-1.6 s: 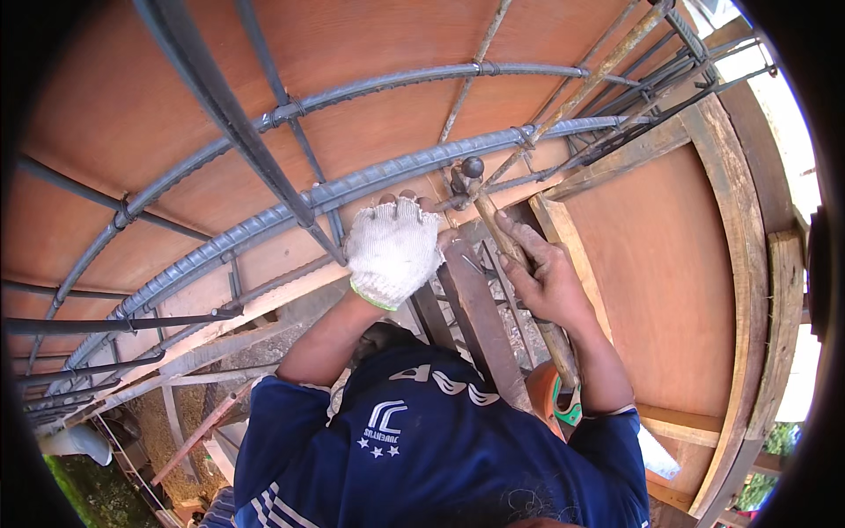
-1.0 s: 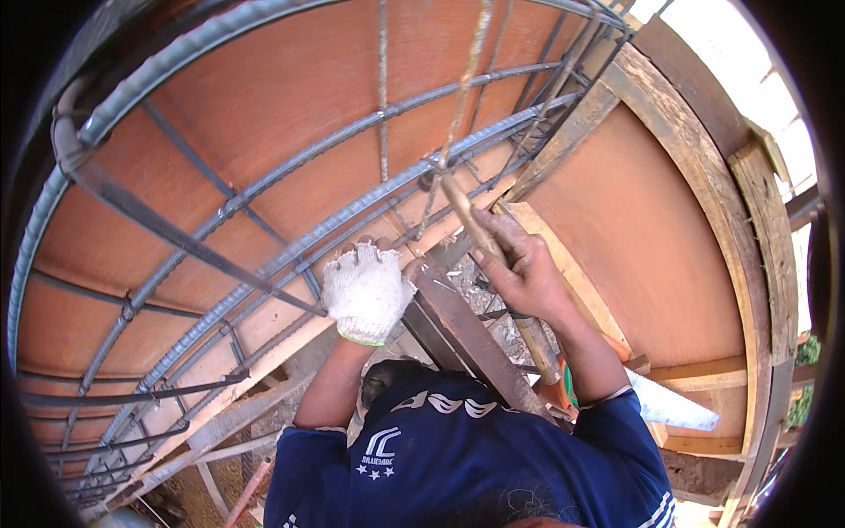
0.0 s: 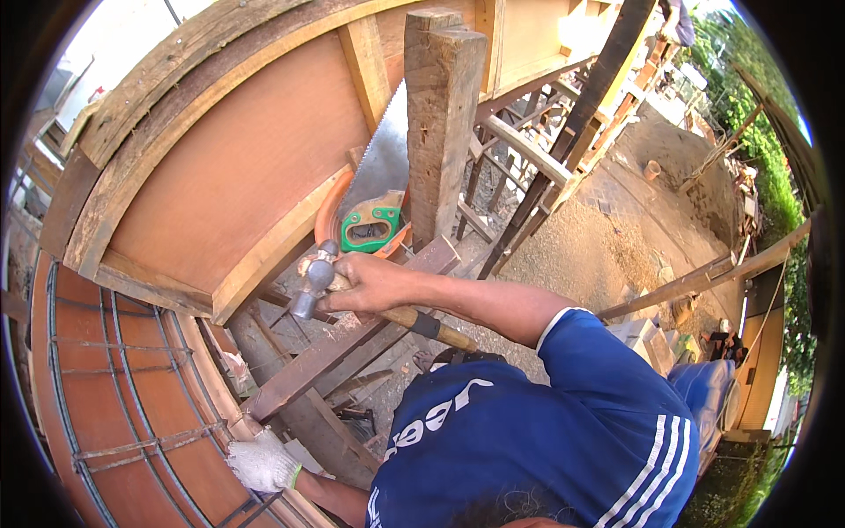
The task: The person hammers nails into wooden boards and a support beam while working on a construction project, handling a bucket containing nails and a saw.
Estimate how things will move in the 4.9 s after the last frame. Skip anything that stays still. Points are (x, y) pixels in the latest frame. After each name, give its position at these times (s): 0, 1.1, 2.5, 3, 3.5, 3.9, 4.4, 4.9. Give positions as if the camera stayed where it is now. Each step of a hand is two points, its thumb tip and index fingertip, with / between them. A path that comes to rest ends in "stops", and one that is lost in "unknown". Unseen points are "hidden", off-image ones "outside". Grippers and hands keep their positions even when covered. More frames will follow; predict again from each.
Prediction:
ball-peen hammer with wooden handle: (387, 309) (413, 285) (400, 279) (412, 287) stops
left hand: (246, 416)/(241, 450) (256, 414)/(237, 436) (246, 407)/(226, 424) (246, 406)/(230, 428) stops
right hand: (327, 311)/(329, 298) (361, 303)/(369, 282) (338, 300)/(339, 277) (353, 305)/(349, 284) (358, 305)/(362, 284) (353, 302)/(350, 282) stops

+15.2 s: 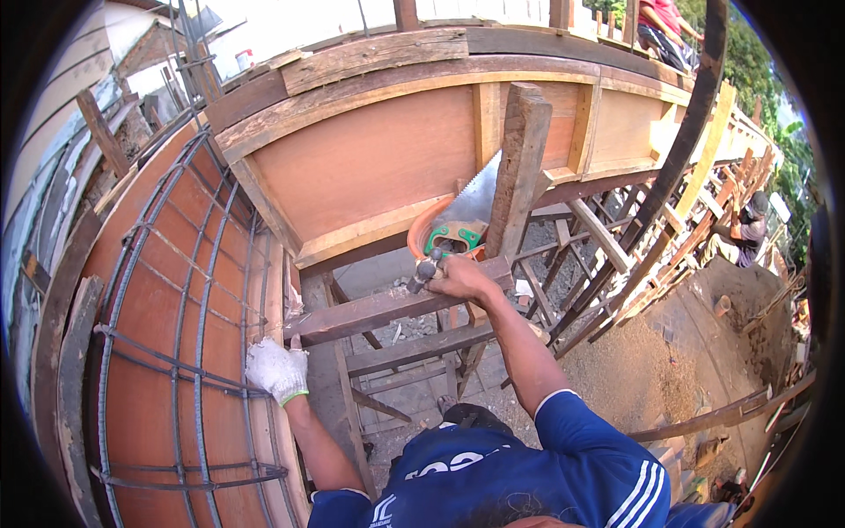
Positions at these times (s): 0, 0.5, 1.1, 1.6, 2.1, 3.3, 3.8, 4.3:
ball-peen hammer with wooden handle: (475, 298) (468, 297) (460, 299) (459, 300) (447, 301) (463, 292) (468, 283) (466, 292)
left hand: (296, 340)/(267, 349) (291, 332)/(258, 345) (276, 336)/(240, 328) (269, 325)/(233, 331) (256, 325)/(234, 332) (290, 335)/(252, 342) (299, 333)/(267, 342) (296, 336)/(268, 345)
right hand: (431, 288)/(439, 275) (420, 282)/(432, 274) (409, 288)/(412, 282) (409, 283)/(408, 276) (406, 285)/(400, 277) (432, 289)/(436, 280) (438, 287)/(440, 274) (436, 292)/(445, 276)

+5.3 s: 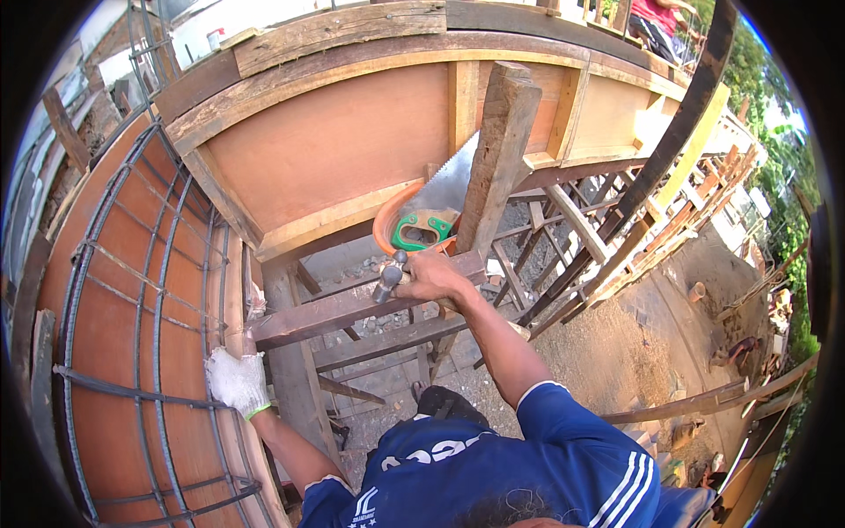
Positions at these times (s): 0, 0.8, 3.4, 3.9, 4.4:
ball-peen hammer with wooden handle: (448, 302) (432, 309) (547, 228) (523, 174) (514, 173)
left hand: (248, 334)/(221, 354) outside (341, 3)/(329, 4) (347, 5)/(332, 10) (352, 5)/(330, 11)
right hand: (397, 294)/(404, 275) (395, 306)/(401, 287) (510, 214)/(529, 190) (492, 131)/(535, 63) (493, 142)/(511, 70)

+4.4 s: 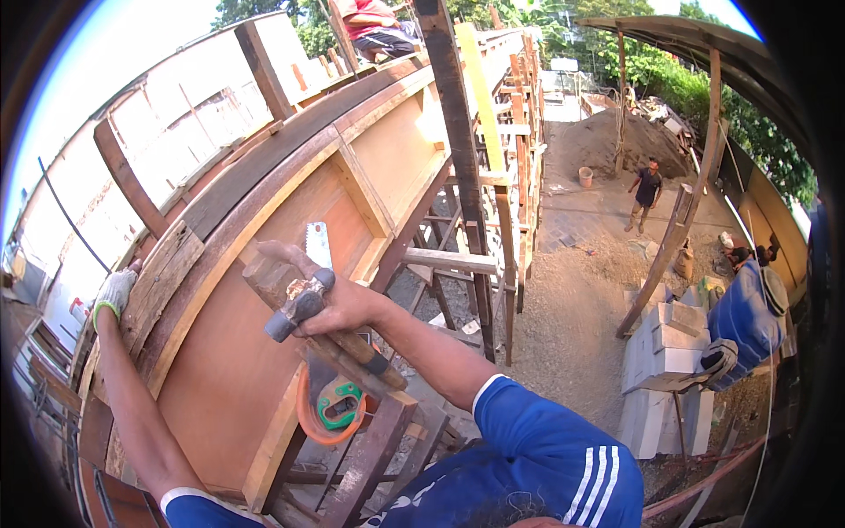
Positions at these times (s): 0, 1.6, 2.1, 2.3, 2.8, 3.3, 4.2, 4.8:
ball-peen hammer with wooden handle: (343, 339) (360, 331) (326, 321) (312, 316) (275, 302) (313, 340) (351, 364) (282, 178)
right hand: (304, 337)/(267, 249) (260, 308)/(258, 297) unknown

